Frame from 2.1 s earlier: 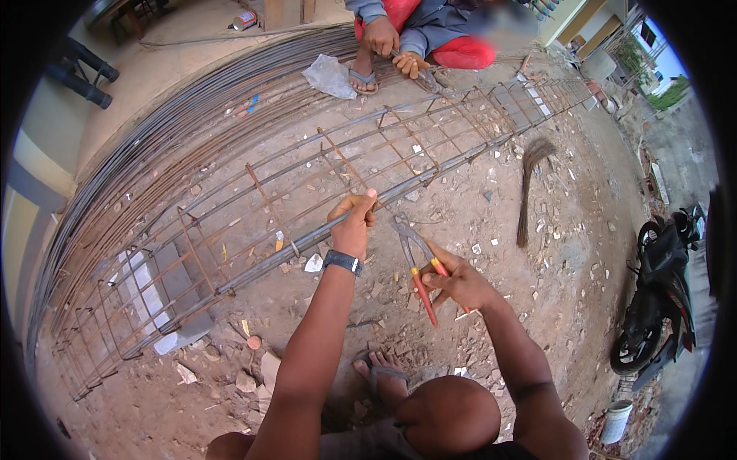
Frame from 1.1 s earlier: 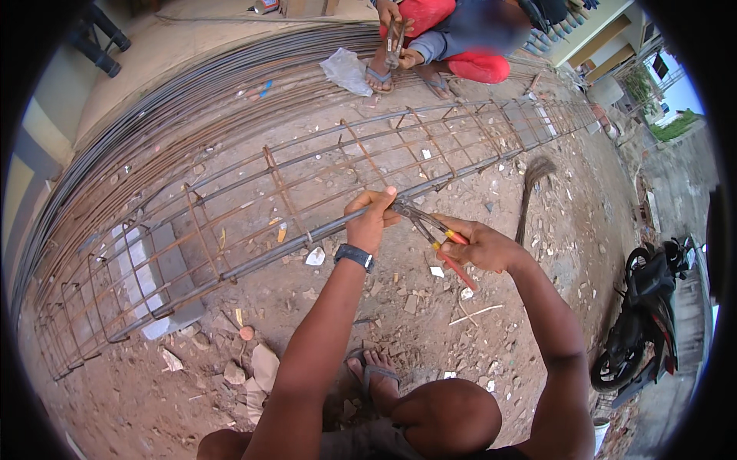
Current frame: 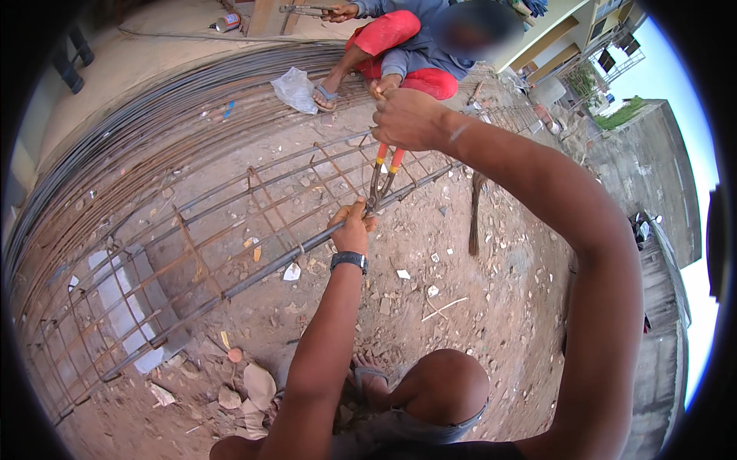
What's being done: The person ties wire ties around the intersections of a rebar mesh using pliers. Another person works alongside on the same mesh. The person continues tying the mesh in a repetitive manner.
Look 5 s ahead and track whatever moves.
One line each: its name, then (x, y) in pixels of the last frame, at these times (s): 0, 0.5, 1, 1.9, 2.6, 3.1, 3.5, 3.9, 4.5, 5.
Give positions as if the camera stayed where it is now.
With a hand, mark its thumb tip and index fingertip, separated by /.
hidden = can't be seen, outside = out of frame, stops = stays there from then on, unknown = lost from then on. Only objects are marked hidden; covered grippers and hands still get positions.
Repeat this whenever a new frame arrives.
pliers with red and yellow handles: (383, 175) (408, 230) (408, 207) (406, 210) (406, 231) (407, 254) (421, 242) (414, 246) (404, 251) (407, 235)
left hand: (359, 197)/(364, 208) (355, 195)/(359, 203) (357, 198)/(361, 207) (376, 198)/(402, 200) (374, 229)/(389, 231) (363, 244)/(369, 250) (373, 234)/(379, 241) (373, 236)/(379, 241) (369, 229)/(374, 245) (350, 237)/(355, 247)
right hand: (392, 138)/(399, 131) (422, 263)/(430, 252) (435, 212)/(447, 204) (439, 214)/(447, 207) (413, 250)/(424, 237) (392, 267)/(389, 280) (402, 251)/(404, 261) (400, 253)/(401, 261) (401, 272)/(399, 282) (430, 268)/(426, 232)

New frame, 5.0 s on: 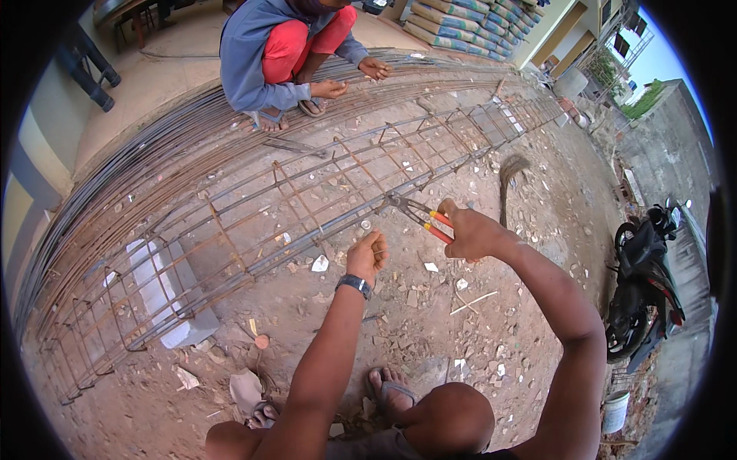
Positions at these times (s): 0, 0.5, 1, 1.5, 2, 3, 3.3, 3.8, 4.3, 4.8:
pliers with red and yellow handles: (424, 216) (428, 256) (401, 312) (396, 324) stops
left hand: (377, 228)/(382, 238) (385, 237)/(390, 235) (355, 298)/(356, 299) (312, 237)/(314, 232) (324, 237)/(326, 236) (316, 221)/(318, 233) (315, 221)/(319, 226) (315, 224)/(321, 232) (314, 232)/(324, 237) (319, 228)/(319, 222)
right hand: (451, 251)/(447, 217) (435, 252)/(415, 282) (405, 323)/(388, 316) (327, 239)/(325, 231) (312, 207)/(318, 205) (326, 229)/(321, 229) (331, 226)/(327, 224) (333, 230)/(333, 225) (328, 228)/(337, 227) (338, 230)/(329, 243)

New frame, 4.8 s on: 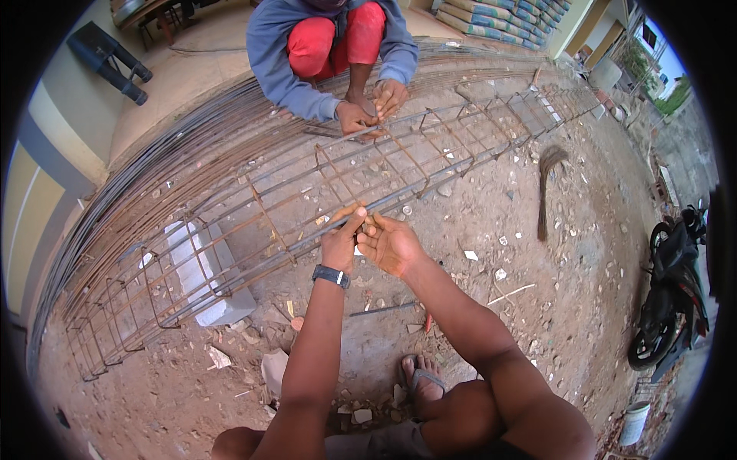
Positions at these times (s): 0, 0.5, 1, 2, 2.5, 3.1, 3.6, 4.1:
pliers with red and yellow handles: (430, 319) (439, 288) (436, 267) (411, 220) (406, 219) (410, 229) (398, 210) (368, 184)
left hand: (361, 209)/(362, 203) (359, 211)/(361, 203) (364, 214)/(366, 203) (375, 209)/(376, 198) (376, 209)/(383, 210) (378, 210)/(383, 204) (381, 215)/(384, 204) (381, 214)/(388, 207)
right hand: (381, 211)/(371, 224) (425, 308)/(447, 297) (434, 287)/(435, 291) (451, 225)/(432, 187) (446, 219)/(435, 188) (431, 237)/(446, 240) (446, 213)/(432, 185) (414, 169)/(415, 154)

